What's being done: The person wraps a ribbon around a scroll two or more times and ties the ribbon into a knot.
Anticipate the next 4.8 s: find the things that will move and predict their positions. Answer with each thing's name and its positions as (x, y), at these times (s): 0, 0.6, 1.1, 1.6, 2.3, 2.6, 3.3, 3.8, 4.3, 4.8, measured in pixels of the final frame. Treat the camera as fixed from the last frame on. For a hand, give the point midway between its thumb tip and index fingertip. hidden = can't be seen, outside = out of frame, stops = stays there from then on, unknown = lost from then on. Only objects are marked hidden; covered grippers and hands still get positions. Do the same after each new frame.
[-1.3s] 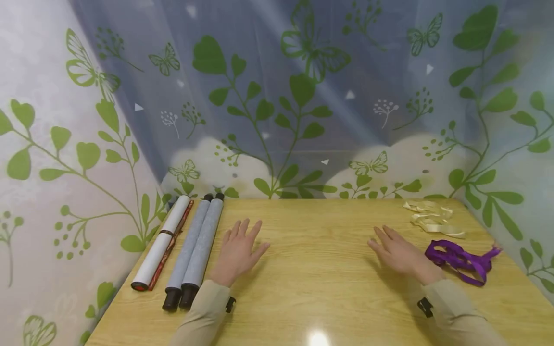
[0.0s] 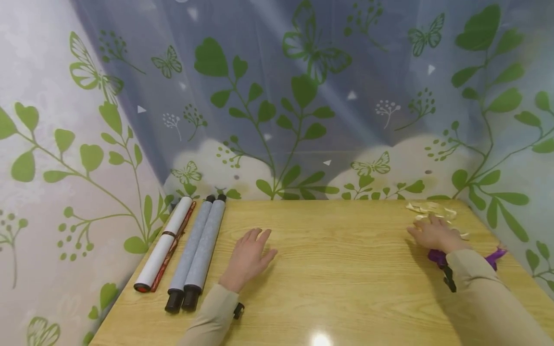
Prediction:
cream satin ribbon: (435, 213) (433, 216) (428, 214) (409, 207) (399, 222) (387, 223) (364, 231) (330, 262) (325, 247) (331, 245)
left hand: (274, 237) (274, 240) (276, 241) (281, 245) (297, 244) (307, 244) (312, 236) (306, 238) (294, 224) (272, 217)
right hand: (404, 221) (408, 229) (402, 225) (387, 217) (348, 223) (329, 227) (312, 237) (318, 239) (329, 227) (360, 208)

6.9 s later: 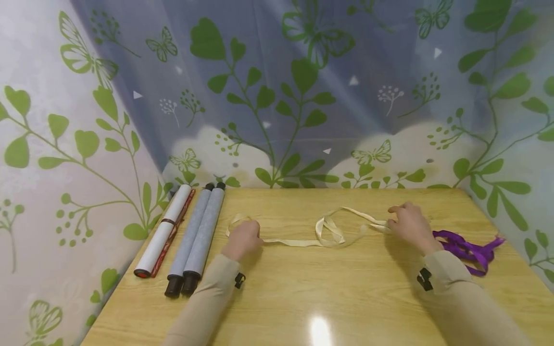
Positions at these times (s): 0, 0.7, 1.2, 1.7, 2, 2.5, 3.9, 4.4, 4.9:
cream satin ribbon: (327, 235) (327, 235) (322, 233) (320, 226) (321, 219) (321, 228) (322, 247) stops
left hand: (260, 237) (286, 236) (258, 237) (285, 243) (280, 251) (262, 242) (259, 239) (261, 240) (255, 235)
right hand: (378, 215) (348, 232) (397, 211) (354, 228) (363, 221) (385, 222) (380, 245) (377, 241) (363, 230)

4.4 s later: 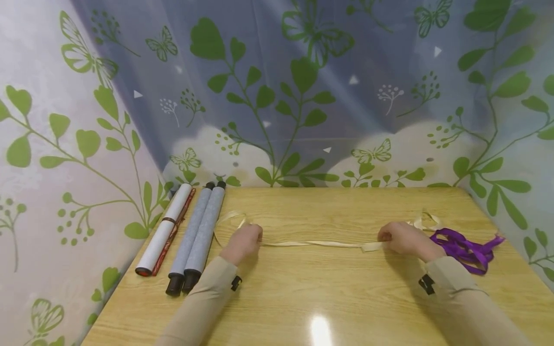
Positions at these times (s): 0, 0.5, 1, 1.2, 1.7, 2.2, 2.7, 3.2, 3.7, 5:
grey-blue double-roll scroll with dark ends: (197, 234) (197, 234) (197, 234) (197, 234) (197, 234) (199, 233) (199, 232) (202, 233) (222, 230) (295, 231)
left hand: (261, 239) (255, 234) (244, 233) (234, 234) (217, 234) (209, 230) (208, 229) (207, 224) (224, 219) (291, 222)
right hand: (376, 240) (363, 229) (358, 229) (357, 230) (356, 231) (354, 231) (352, 231) (352, 225) (348, 228) (310, 226)

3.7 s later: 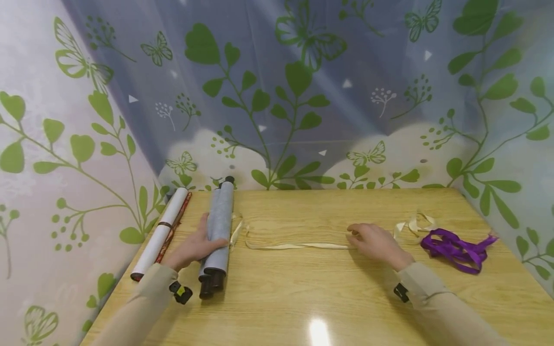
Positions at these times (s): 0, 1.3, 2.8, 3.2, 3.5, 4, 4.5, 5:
cream satin ribbon: (317, 245) (317, 245) (317, 245) (317, 245) (317, 245) (330, 243) (328, 236) (328, 230)
grey-blue double-roll scroll with dark ends: (218, 234) (291, 233) (311, 239) stops
left hand: (220, 222) (287, 224) (312, 229) (313, 227) (301, 221) (292, 240) (292, 231) (293, 227)
right hand: (344, 229) (306, 228) (314, 226) (317, 225) (325, 225) (328, 238) (328, 229) (328, 225)

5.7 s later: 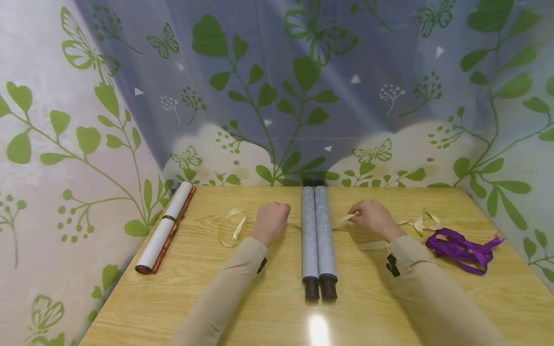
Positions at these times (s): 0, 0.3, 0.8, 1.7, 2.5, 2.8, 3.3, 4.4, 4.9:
cream satin ribbon: (339, 222) (340, 217) (330, 204) (311, 197) (316, 204) (318, 207) stops
left hand: (284, 214) (294, 203) (304, 189) (306, 189) (308, 194) (314, 201) (312, 205) (293, 191) (284, 190)
right hand: (346, 215) (343, 204) (325, 188) (308, 192) (314, 187) (312, 190) (313, 192) (338, 176) (357, 172)

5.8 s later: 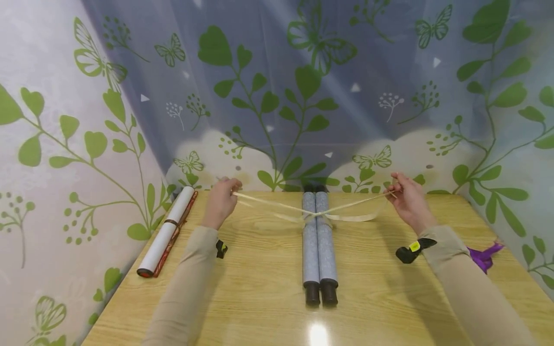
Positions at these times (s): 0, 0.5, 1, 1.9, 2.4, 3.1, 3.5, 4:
left hand: (242, 188) (214, 186) (243, 209) (302, 219) (304, 220) (317, 223) (316, 223) (294, 219)
right hand: (388, 173) (407, 172) unknown

